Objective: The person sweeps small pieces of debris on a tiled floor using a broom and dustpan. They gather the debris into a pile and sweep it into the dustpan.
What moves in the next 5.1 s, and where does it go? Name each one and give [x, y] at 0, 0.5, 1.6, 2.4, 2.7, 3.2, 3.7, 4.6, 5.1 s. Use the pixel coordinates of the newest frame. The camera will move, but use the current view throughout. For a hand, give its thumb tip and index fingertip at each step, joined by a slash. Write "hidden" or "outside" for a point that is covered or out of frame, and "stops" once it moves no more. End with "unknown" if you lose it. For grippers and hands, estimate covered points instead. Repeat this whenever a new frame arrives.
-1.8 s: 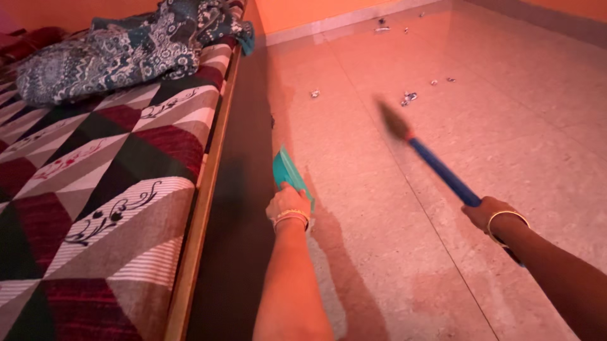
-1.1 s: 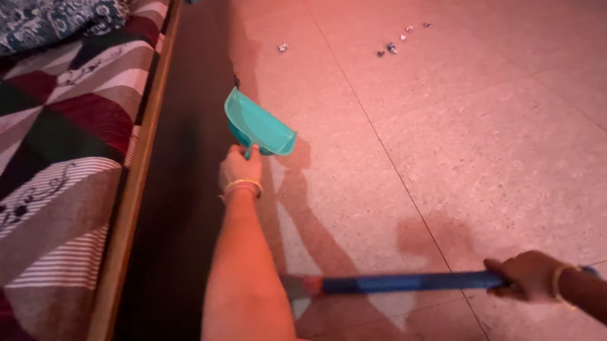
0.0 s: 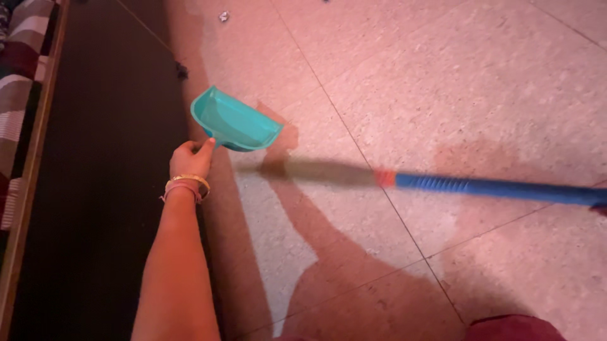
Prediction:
teal plastic dustpan: [234, 122] [200, 97] [211, 101] [279, 22] [262, 9] [193, 38] [184, 29] [144, 24] [176, 45]
grass broom with blue handle: [422, 182] [349, 151] [338, 150] [368, 109] [344, 92] [334, 96] [321, 129] [364, 80] [305, 124]
left hand: [213, 139]/[207, 151] [179, 124]/[185, 141] [205, 120]/[196, 126] [299, 61]/[289, 66] [283, 55]/[273, 59] [218, 83]/[209, 87] [205, 79]/[194, 81] [169, 91]/[152, 83] [186, 105]/[171, 93]
right hand: [505, 199]/[520, 188] [410, 175]/[422, 169] [400, 169]/[407, 159] [477, 115]/[477, 111] [411, 91]/[398, 77] [391, 110]/[398, 88] [412, 118]/[419, 99] [438, 74]/[465, 55] [367, 105]/[382, 78]

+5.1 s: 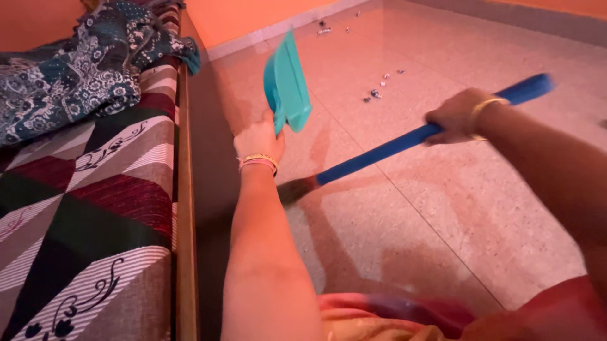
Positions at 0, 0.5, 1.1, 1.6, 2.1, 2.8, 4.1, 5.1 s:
teal plastic dustpan: [286, 85] [253, 113] [222, 128] [230, 126] [258, 103] [271, 134] [244, 124] [249, 125]
grass broom with blue handle: [370, 157] [330, 199] [290, 182] [302, 144] [322, 132] [369, 141] [364, 110] [347, 145]
crumpled white wrapper ball: [252, 103] [252, 103] [252, 103] [252, 103] [313, 79] [316, 85] [352, 48] [381, 55]
left hand: [280, 129]/[270, 119] [252, 154]/[237, 147] [238, 159]/[228, 162] [239, 160]/[228, 157] [267, 146]/[252, 136] [268, 168]/[258, 161] [253, 163]/[240, 155] [251, 160]/[239, 154]
right hand: [428, 146]/[437, 129] [374, 211]/[381, 229] [323, 219]/[318, 224] [337, 154]/[320, 157] [345, 172]/[333, 178] [420, 160]/[397, 163] [383, 135]/[371, 137] [375, 181]/[362, 185]

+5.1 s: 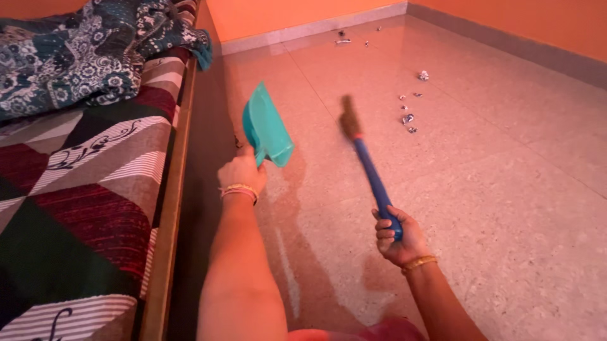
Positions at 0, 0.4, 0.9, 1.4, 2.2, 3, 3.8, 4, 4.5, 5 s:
grass broom with blue handle: [367, 164] [330, 169] [369, 155] [346, 153] [410, 151] [318, 176] [285, 213] [282, 221] [387, 160] [332, 171]
small dark crumpled scrap: [412, 130] [412, 130] [412, 130] [412, 130] [412, 130] [412, 130] [412, 130] [412, 130] [412, 130] [497, 143]
left hand: [263, 164]/[251, 156] [263, 167]/[249, 152] [264, 168]/[250, 161] [263, 168]/[248, 160] [262, 168]/[248, 159] [265, 168]/[250, 158] [262, 154]/[247, 146] [262, 152]/[247, 148] [258, 155]/[244, 151] [254, 151]/[241, 152]
right hand: [391, 207]/[377, 209] [356, 219]/[346, 225] [407, 187]/[392, 190] [370, 193]/[358, 202] [439, 183]/[421, 187] [359, 212]/[346, 219] [309, 248]/[308, 258] [309, 255]/[302, 267] [413, 196]/[395, 198] [360, 224]/[355, 229]

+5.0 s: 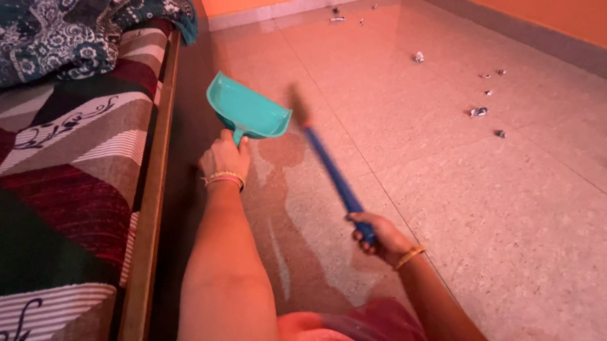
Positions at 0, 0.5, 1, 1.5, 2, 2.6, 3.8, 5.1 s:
teal plastic dustpan: [248, 108] [255, 122] [256, 122] [257, 118] [257, 123] [255, 107] [251, 111] [264, 113]
grass broom with blue handle: [326, 161] [310, 167] [400, 144] [280, 200] [412, 148] [294, 184] [385, 164] [457, 205]
left hand: [245, 139]/[231, 140] [250, 146]/[236, 147] [251, 147]/[237, 148] [253, 146]/[239, 142] [252, 148]/[238, 147] [251, 141]/[237, 138] [247, 138]/[227, 120] [253, 141]/[241, 138]
right hand: [354, 216]/[349, 221] [346, 201]/[331, 204] [381, 191]/[380, 195] [316, 230]/[305, 239] [443, 189]/[424, 189] [337, 226]/[327, 232] [390, 218]/[394, 223] [594, 252]/outside

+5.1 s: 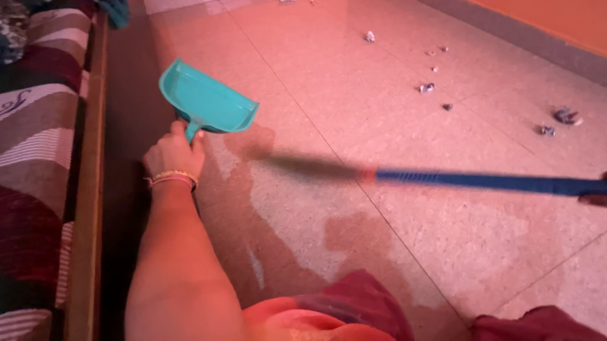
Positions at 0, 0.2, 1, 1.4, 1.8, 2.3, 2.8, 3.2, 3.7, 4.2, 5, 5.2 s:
teal plastic dustpan: [207, 99] [216, 95] [225, 99] [216, 107] [215, 108] [207, 104] [209, 111] [251, 91] [242, 97] [194, 150] [308, 74] [294, 73]
grass broom with blue handle: [422, 177] [437, 262] [349, 173] [389, 140] [403, 94] [285, 150] [391, 100] [374, 123] [385, 89] [394, 99] [374, 91] [351, 76]
left hand: [198, 133]/[183, 131] [204, 129]/[187, 127] [212, 134]/[194, 134] [204, 137]/[186, 136] [202, 136]/[188, 137] [197, 134]/[182, 134] [197, 131]/[181, 130] [236, 110]/[219, 105] [221, 133]/[201, 129] [178, 169]/[161, 165] [330, 89]/[332, 100] [329, 84]/[331, 95]
right hand: [547, 209]/[575, 213] [530, 202]/[556, 203] [461, 167]/[477, 157] [492, 151]/[515, 148] [425, 142]/[435, 151] [351, 169]/[363, 159] [415, 131]/[433, 140] [393, 160]/[411, 159] [419, 118]/[421, 108] [431, 128]/[438, 119] [429, 100]/[438, 96] [382, 85]/[389, 81]

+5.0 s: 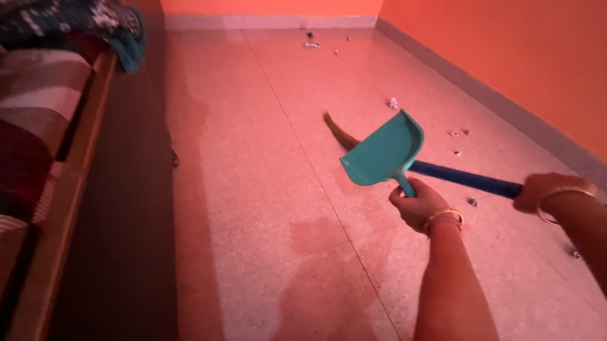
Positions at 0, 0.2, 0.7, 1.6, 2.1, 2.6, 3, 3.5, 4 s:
teal plastic dustpan: [383, 152] [363, 143] [320, 130] [234, 184] [230, 176] [256, 172] [236, 168] [268, 149] [278, 154]
grass broom with blue handle: [446, 174] [423, 155] [384, 141] [337, 148] [340, 156] [343, 164] [289, 130] [295, 176] [385, 149]
left hand: [409, 174]/[406, 185] [404, 165]/[400, 175] [325, 153]/[315, 163] [229, 226]/[207, 234] [229, 222]/[208, 233] [247, 227]/[224, 233] [230, 212]/[205, 219] [264, 159]/[238, 164] [271, 159]/[251, 165]
right hand: [520, 202]/[530, 198] [463, 175]/[470, 170] [393, 168]/[417, 176] [378, 171]/[384, 169] unknown

